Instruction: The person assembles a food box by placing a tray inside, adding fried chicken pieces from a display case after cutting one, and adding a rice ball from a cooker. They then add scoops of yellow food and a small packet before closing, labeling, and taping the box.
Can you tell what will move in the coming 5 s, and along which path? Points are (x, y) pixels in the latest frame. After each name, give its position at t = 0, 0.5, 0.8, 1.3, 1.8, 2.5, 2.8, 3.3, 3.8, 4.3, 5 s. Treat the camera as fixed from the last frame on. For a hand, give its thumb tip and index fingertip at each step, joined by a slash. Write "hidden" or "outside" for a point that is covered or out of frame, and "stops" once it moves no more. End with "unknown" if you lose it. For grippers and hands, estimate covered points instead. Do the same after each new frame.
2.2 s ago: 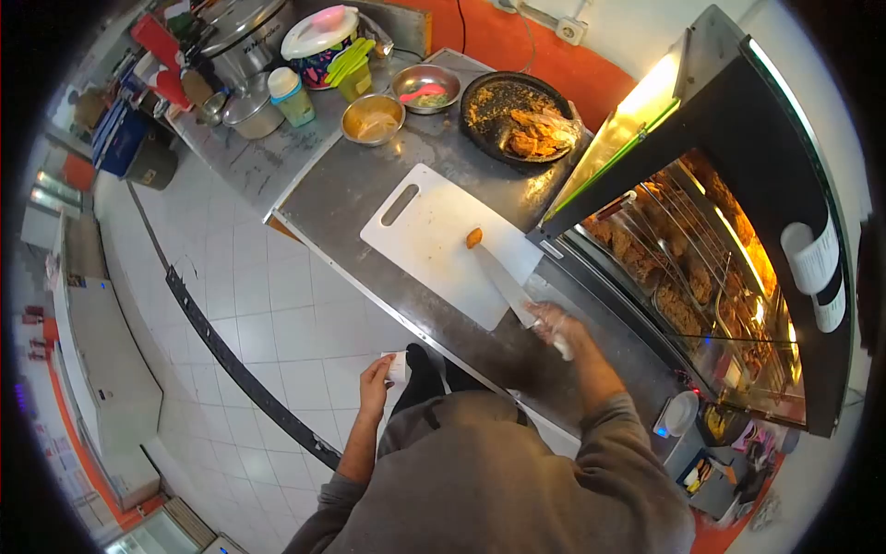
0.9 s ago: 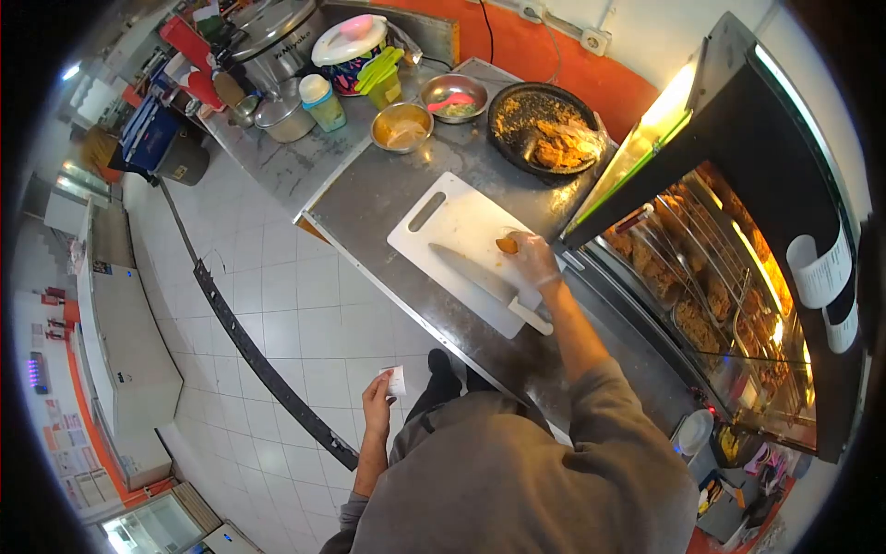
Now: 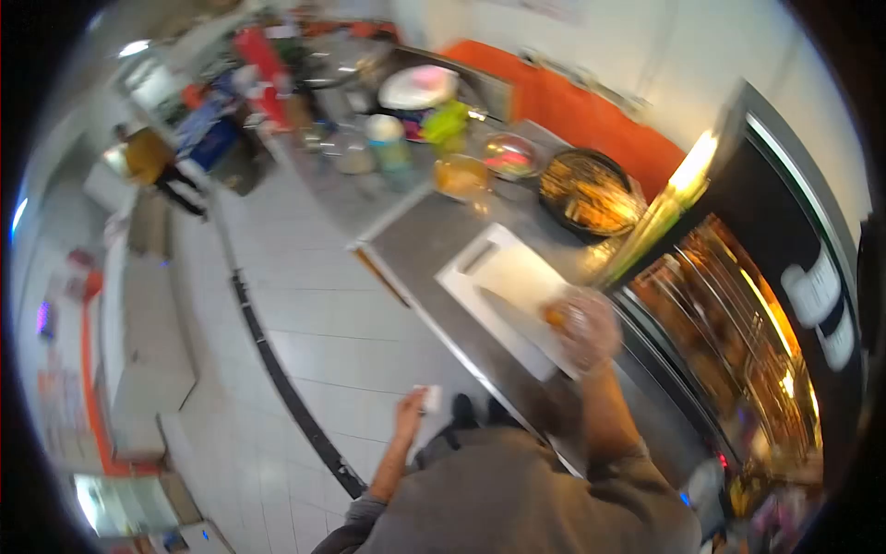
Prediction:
small fried chicken piece: (554, 317) (548, 287) (548, 284) (544, 310) (624, 391) outside outside (718, 535) stops
white paper order slip: (431, 399) (416, 407) (419, 403) (428, 388) (466, 399) (631, 527) (656, 546) (715, 546) (749, 526) (736, 484) (743, 553)
left hand: (420, 393)/(429, 390) (409, 399)/(418, 394) (414, 397)/(423, 395) (424, 378)/(432, 378) (464, 386)/(470, 388) (623, 526)/(630, 515) (648, 542)/(655, 531) (708, 544)/(712, 535) (732, 545)/(740, 525) (723, 496)/(735, 476) outside/(743, 544)
right hand: (549, 320)/(565, 308) (544, 297)/(550, 285) (538, 302)/(571, 268) (528, 327)/(568, 311) (612, 407)/(652, 406) outside outside (720, 541)/(723, 540) (742, 539)/(744, 535) (738, 539)/(736, 525) outside

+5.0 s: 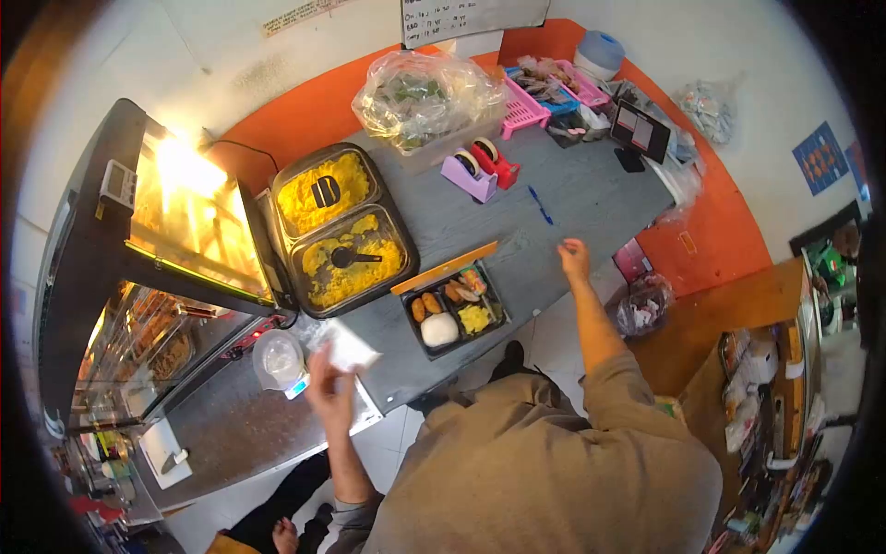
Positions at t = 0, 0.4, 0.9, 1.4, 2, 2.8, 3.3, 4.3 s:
white paper order slip: (349, 348) (550, 283) (531, 238) (530, 238) (531, 238) (526, 231) stops
blue pen: (540, 205) (544, 208) (570, 239) (557, 255) (561, 249) (509, 234) stops
left hand: (357, 369)/(332, 346) (549, 294)/(546, 273) (543, 252)/(524, 230) (542, 256)/(525, 230) (544, 254)/(524, 231) (508, 258)/(500, 252) (401, 283)/(377, 272) (434, 348)/(416, 343)
right hand: (562, 246)/(567, 241) (545, 203)/(544, 198) (562, 234)/(563, 232) (547, 243)/(549, 246) (551, 241)/(552, 243) (519, 232)/(508, 208) (481, 236)/(480, 210) (507, 313)/(499, 291)

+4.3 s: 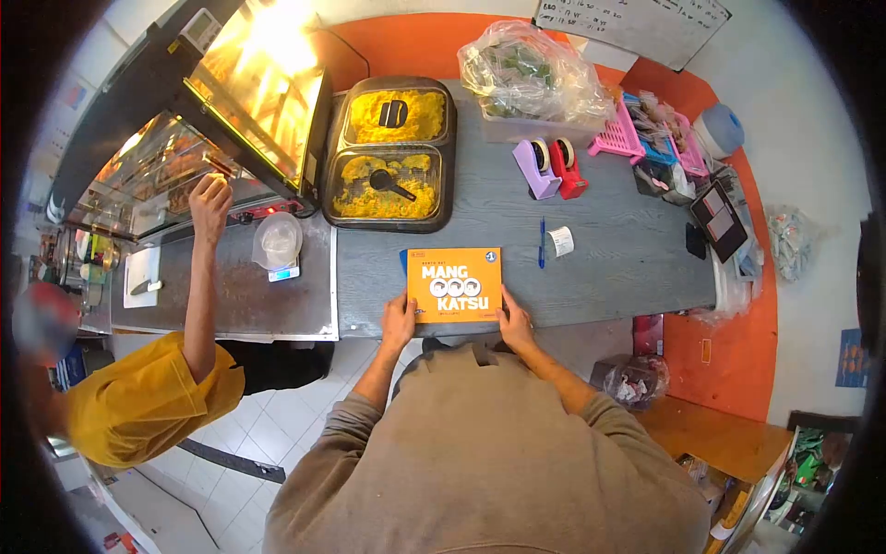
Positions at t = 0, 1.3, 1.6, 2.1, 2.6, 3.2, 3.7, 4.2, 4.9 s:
white paper order slip: (561, 241) (561, 241) (561, 241) (561, 241) (561, 241) (561, 241) (566, 236) (508, 278) (491, 286)
orange Mang Katsu food box: (454, 285) (471, 291) (472, 292) (480, 299) (473, 272) (475, 274) (491, 281) (506, 276) (506, 276)
left hand: (417, 304)/(405, 291) (462, 304)/(423, 283) (472, 306)/(426, 284) (484, 311)/(442, 304) (477, 279)/(449, 281) (479, 308)/(499, 317) (494, 298)/(448, 278) (502, 294)/(470, 277) (500, 307)/(481, 285)
right hand: (500, 310)/(505, 286) (516, 279)/(515, 277) (585, 174)/(584, 176) (586, 188)/(584, 184) (555, 245)/(551, 255) (511, 299)/(526, 292) (572, 229)/(581, 212) (519, 275)/(523, 260) (588, 176)/(585, 179)

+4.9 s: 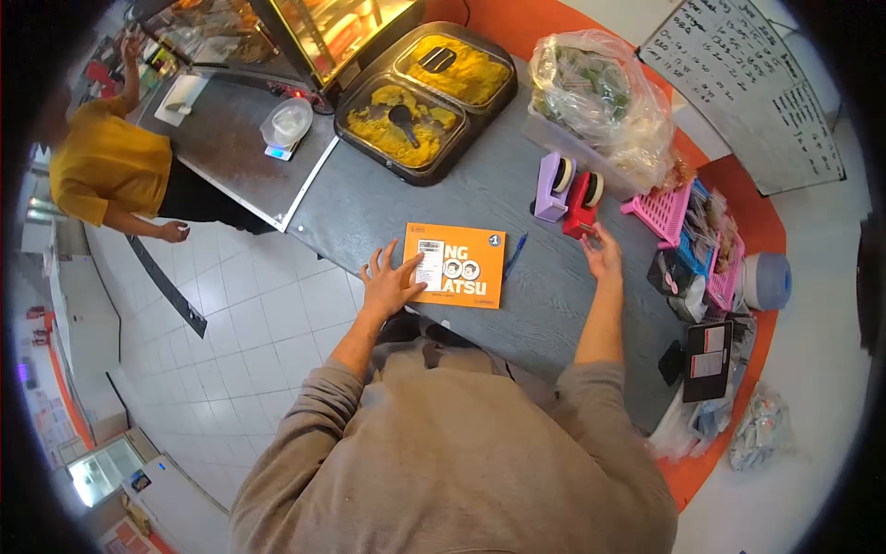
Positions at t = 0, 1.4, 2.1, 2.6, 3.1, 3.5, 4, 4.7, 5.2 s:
white paper order slip: (429, 265) (428, 264) (428, 264) (425, 263) (427, 259) (444, 249) (437, 238) stops
small clear plastic packet: hidden hidden hidden hidden hidden hidden (725, 300) (473, 268) (448, 192)
left hand: (424, 289)/(420, 257) (421, 289)/(424, 234) (419, 292)/(420, 259) (415, 291)/(419, 257) (431, 284)/(421, 245) (456, 259)/(461, 223) (393, 256)/(377, 251) (466, 288)/(474, 286) (430, 221)/(430, 218)
right hand: (597, 224)/(592, 225) (603, 210)/(599, 213) (536, 253)/(535, 259) (438, 305)/(452, 316) (490, 293)/(494, 303) (704, 297)/(706, 296) (730, 298)/(731, 300) (491, 280)/(487, 269) (463, 190)/(462, 186)

